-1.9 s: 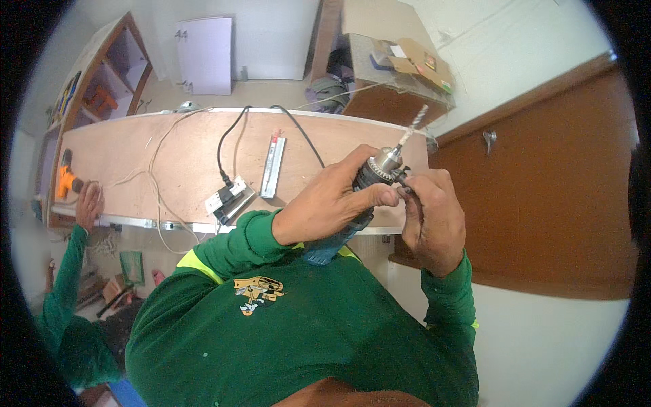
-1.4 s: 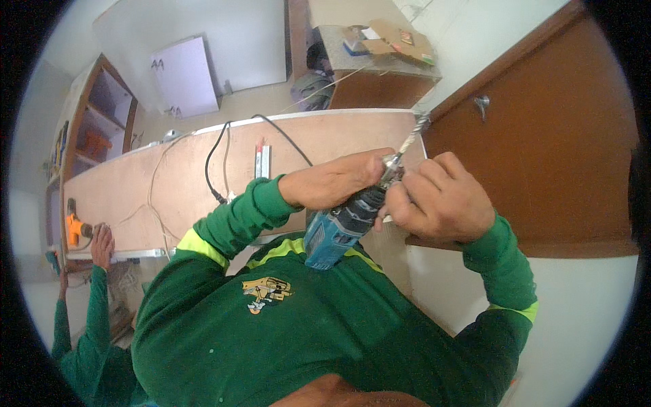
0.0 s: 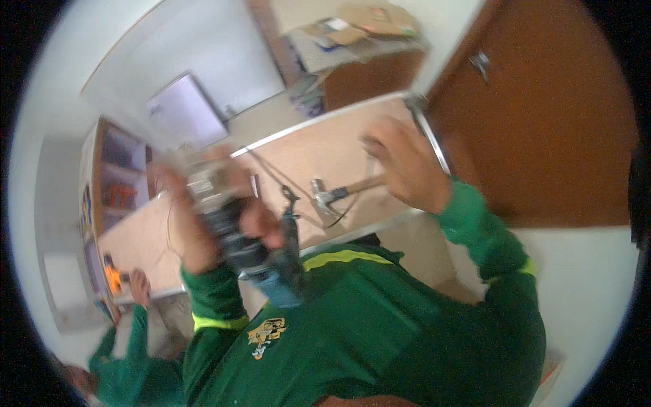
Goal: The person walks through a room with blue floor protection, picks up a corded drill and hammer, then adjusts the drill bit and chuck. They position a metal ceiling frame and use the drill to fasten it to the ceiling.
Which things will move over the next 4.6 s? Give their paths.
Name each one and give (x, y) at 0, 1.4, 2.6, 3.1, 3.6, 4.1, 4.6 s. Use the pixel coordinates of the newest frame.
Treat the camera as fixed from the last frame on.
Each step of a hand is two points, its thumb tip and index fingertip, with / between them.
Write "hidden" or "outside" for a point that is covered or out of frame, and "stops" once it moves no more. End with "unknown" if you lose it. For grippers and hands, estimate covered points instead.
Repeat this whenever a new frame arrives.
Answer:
teal corded power drill: (244, 244) (358, 91) (551, 80) (560, 55) outside outside outside
metal drill chuck key: (290, 195) (415, 164) (508, 155) (474, 132) (446, 116) (402, 79) (395, 56)
left hand: (150, 173)/(227, 169) outside (374, 182)/(359, 178) (342, 181)/(333, 189) (343, 184)/(318, 187) (330, 212)/(310, 227) (335, 214)/(313, 228)
right hand: (368, 158)/(366, 142) (514, 187)/(524, 151) (542, 92)/(528, 64) (564, 65)/(542, 42) (492, 10)/(467, 0) outside outside

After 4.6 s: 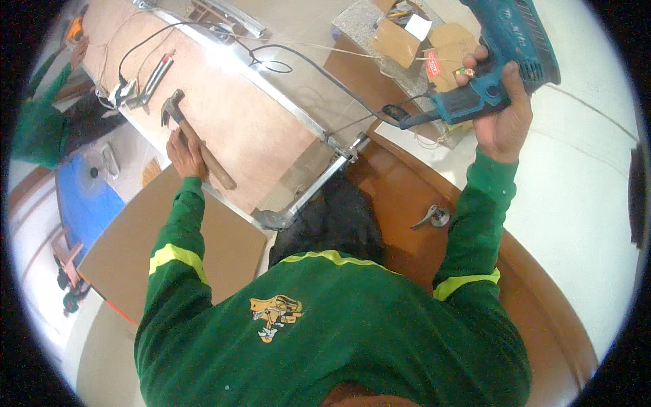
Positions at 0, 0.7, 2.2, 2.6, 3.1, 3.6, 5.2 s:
teal corded power drill: (514, 46) (508, 10) hidden hidden hidden hidden hidden
wooden-handled claw hammer: (195, 140) (195, 140) (203, 132) (194, 135) (182, 121) (174, 99) hidden
metal drill chuck key: (330, 139) (326, 142) (485, 257) (510, 188) (450, 224) (514, 156) hidden
left hand: (193, 139)/(178, 128) (193, 138)/(180, 128) (219, 125)/(193, 112) (212, 136)/(190, 120) (194, 119)/(187, 116) (193, 106)/(190, 108) unknown
right hand: (511, 65)/(487, 41) (517, 51)/(482, 17) unknown

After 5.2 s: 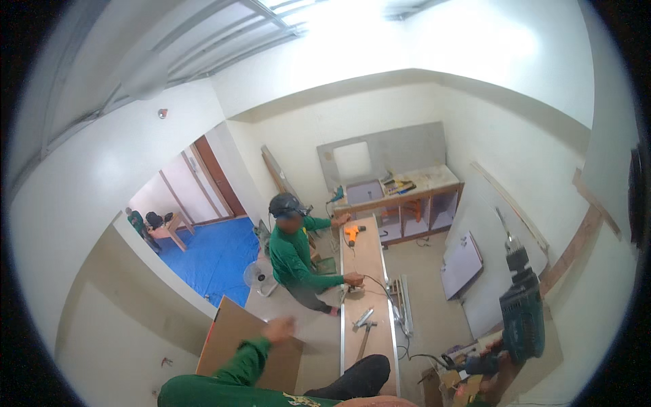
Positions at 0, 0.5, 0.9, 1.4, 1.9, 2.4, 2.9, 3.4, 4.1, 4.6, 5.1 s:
teal corded power drill: (522, 310) (488, 161) (361, 74) (303, 73) (294, 124) (215, 81) (187, 61) (200, 59) (177, 26) (186, 39) (170, 59)
metal drill chuck key: hidden (406, 273) (248, 227) (278, 231) (305, 234) (279, 191) (257, 152) hidden hidden (240, 179) hidden
right hand: (499, 352)/(506, 335) (459, 225)/(469, 198) (330, 135)/(332, 122) (287, 128)/(266, 139) (273, 175)/(266, 157) (195, 133)/(198, 104) (164, 104)/(181, 76) (176, 95)/(182, 82) (169, 79)/(203, 33) (155, 134)/(154, 105) (143, 179)/(138, 135)

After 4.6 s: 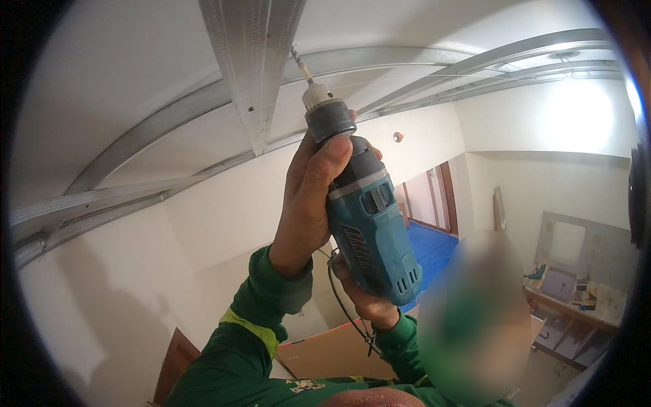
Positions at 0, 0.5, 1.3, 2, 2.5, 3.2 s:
teal corded power drill: (366, 214) (361, 208) (360, 203) stops
metal drill chuck key: (370, 343) hidden hidden (365, 324) (369, 322) hidden
left hand: (336, 139)/(351, 121) (339, 132)/(349, 117) (335, 131)/(347, 113) (386, 176)/(362, 142) (381, 173)/(360, 143) (377, 176)/(356, 144)
right hand: (338, 274)/(343, 250) (333, 270)/(338, 240) (332, 263)/(341, 228) (333, 258)/(341, 229) (334, 261)/(346, 226) (333, 257)/(344, 223)

